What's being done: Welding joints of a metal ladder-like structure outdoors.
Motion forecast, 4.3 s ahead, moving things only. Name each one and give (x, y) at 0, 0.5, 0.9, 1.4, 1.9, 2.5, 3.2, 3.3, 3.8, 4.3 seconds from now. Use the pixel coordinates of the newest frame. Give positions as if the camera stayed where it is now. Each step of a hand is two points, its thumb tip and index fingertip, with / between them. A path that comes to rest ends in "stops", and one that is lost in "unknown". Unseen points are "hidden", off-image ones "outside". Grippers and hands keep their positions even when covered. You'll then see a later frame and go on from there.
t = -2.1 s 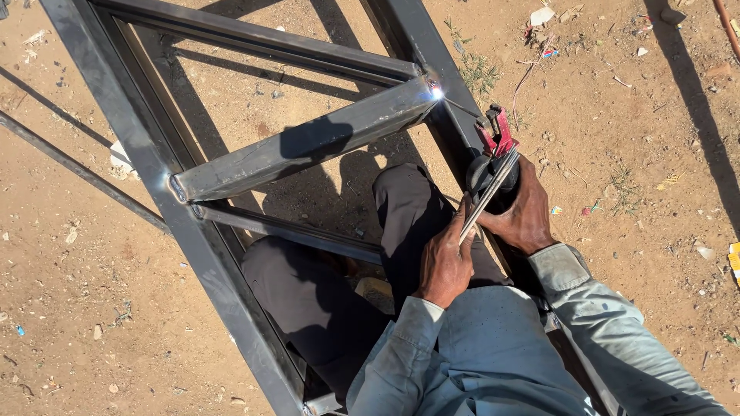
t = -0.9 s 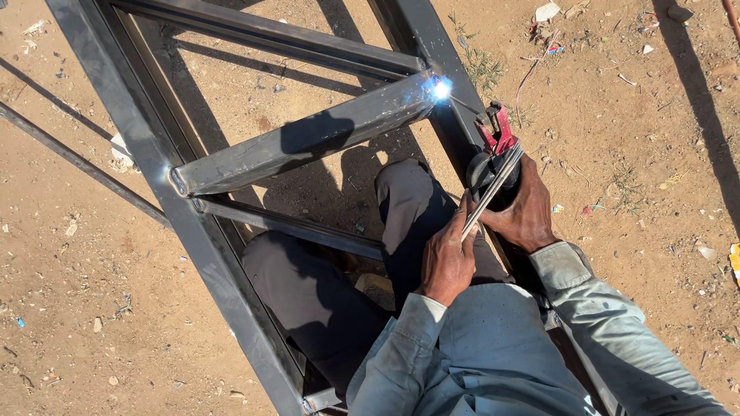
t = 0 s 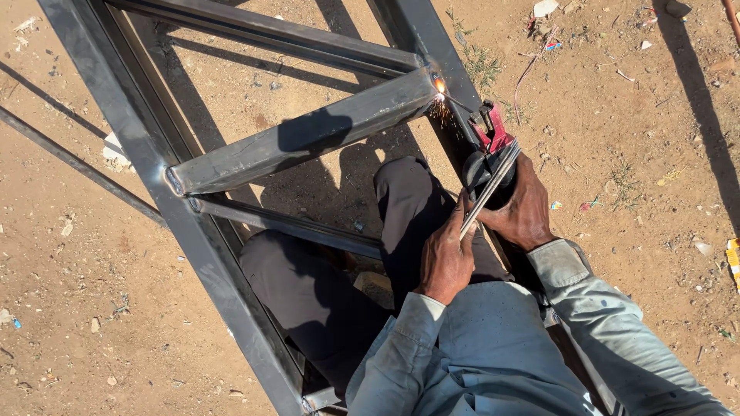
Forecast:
red and black electrode holder: (496, 156) (525, 164) (563, 164) (536, 155) (522, 147) (613, 170) (629, 201) (624, 209) (619, 180) (549, 168)
bundle of welding rods: (488, 191) (453, 196) (242, 264) (282, 274) (307, 273) (323, 374) (268, 363) (268, 361) (283, 368) outside
left hand: (475, 225)/(463, 190) (446, 226)/(444, 203) (282, 288)/(279, 277) (303, 284)/(303, 301) (316, 292)/(315, 311) (340, 395)/(349, 389) (286, 379)/(296, 378) (284, 379)/(296, 380) (294, 391)/(307, 402) outside
right hand: (466, 201)/(511, 145) (478, 205)/(533, 153) (507, 216)/(568, 168) (487, 210)/(534, 162) (490, 204)/(521, 157) (553, 223)/(607, 194) (575, 233)/(618, 219) (586, 233)/(620, 219) (558, 229)/(625, 203) (513, 219)/(559, 198)

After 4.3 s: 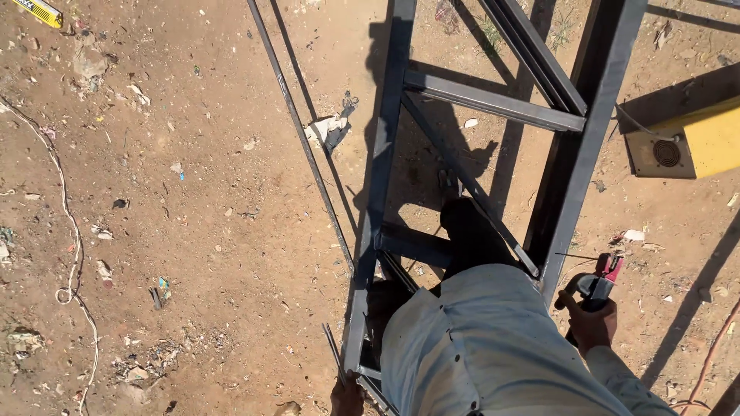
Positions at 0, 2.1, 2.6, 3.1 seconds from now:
red and black electrode holder: (601, 284) hidden (623, 326) (679, 376)
bundle of welding rods: (334, 351) (340, 249) (527, 151) (694, 325)
left hand: (348, 367)/(357, 371) (342, 267)/(340, 276) (508, 181)/(494, 189) (676, 346)/(653, 329)

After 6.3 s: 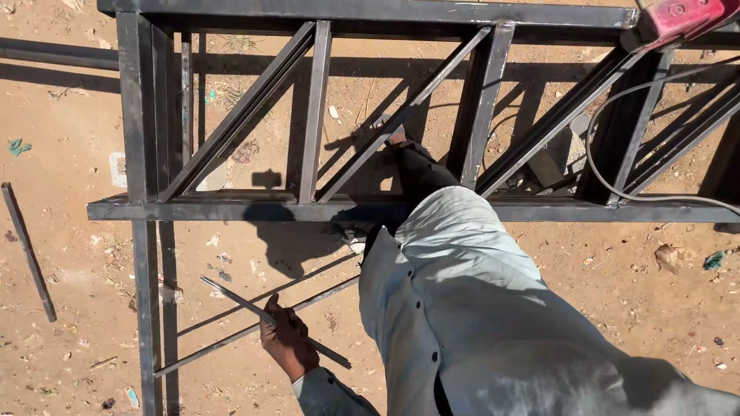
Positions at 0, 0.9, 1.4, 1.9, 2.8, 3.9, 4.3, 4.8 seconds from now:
red and black electrode holder: (688, 18) (630, 89) (507, 65) (442, 31) (483, 113) (401, 105) (352, 148) (328, 169)
bundle of welding rods: (273, 321) (314, 303) (377, 299) outside (472, 372) (417, 328) (360, 309) (350, 310)
left hand: (271, 304)/(277, 294) (322, 303)/(332, 309) (407, 311)/(408, 311) outside (500, 373)/(500, 371) (418, 330)/(422, 335) (361, 311)/(362, 320) (344, 306)/(348, 312)
right hand: (649, 26)/outside (591, 125)/(597, 111) (519, 102)/(513, 86) (464, 57)/(465, 57) (496, 98)/(512, 123) (395, 101)/(429, 110) (347, 149)/(355, 142) (323, 178)/(343, 168)

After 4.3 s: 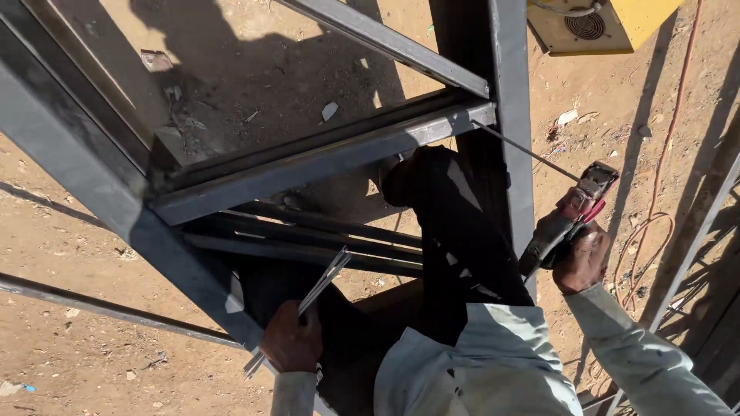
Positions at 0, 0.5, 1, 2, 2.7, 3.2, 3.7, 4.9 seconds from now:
red and black electrode holder: (571, 220) (561, 213) (573, 260) (567, 273) (588, 269) (601, 226) hidden (306, 220)
bundle of welding rods: (312, 296) (315, 298) (336, 323) outside outside outside outside (277, 295)
left hand: (311, 300)/(300, 310) (313, 284)/(306, 293) (335, 330)/(327, 326) outside outside outside outside (295, 300)/(294, 265)
right hand: (591, 231)/(566, 210) (569, 230)/(541, 214) (587, 282)/(559, 264) (579, 296)/(547, 272) (613, 290)/(558, 280) (627, 239)/(567, 247) (668, 246)/(577, 207) (317, 241)/(305, 230)

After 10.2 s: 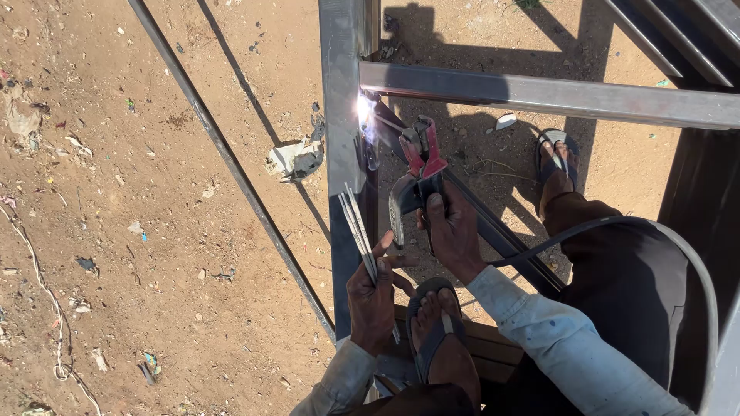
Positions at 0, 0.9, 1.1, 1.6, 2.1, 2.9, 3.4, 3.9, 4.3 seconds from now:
right hand: (433, 195)/(420, 194) (429, 195)/(415, 197) (430, 195)/(414, 193) (427, 194)/(411, 186) (427, 195)/(407, 179) (426, 193)/(411, 192) (425, 192)/(409, 188) stops

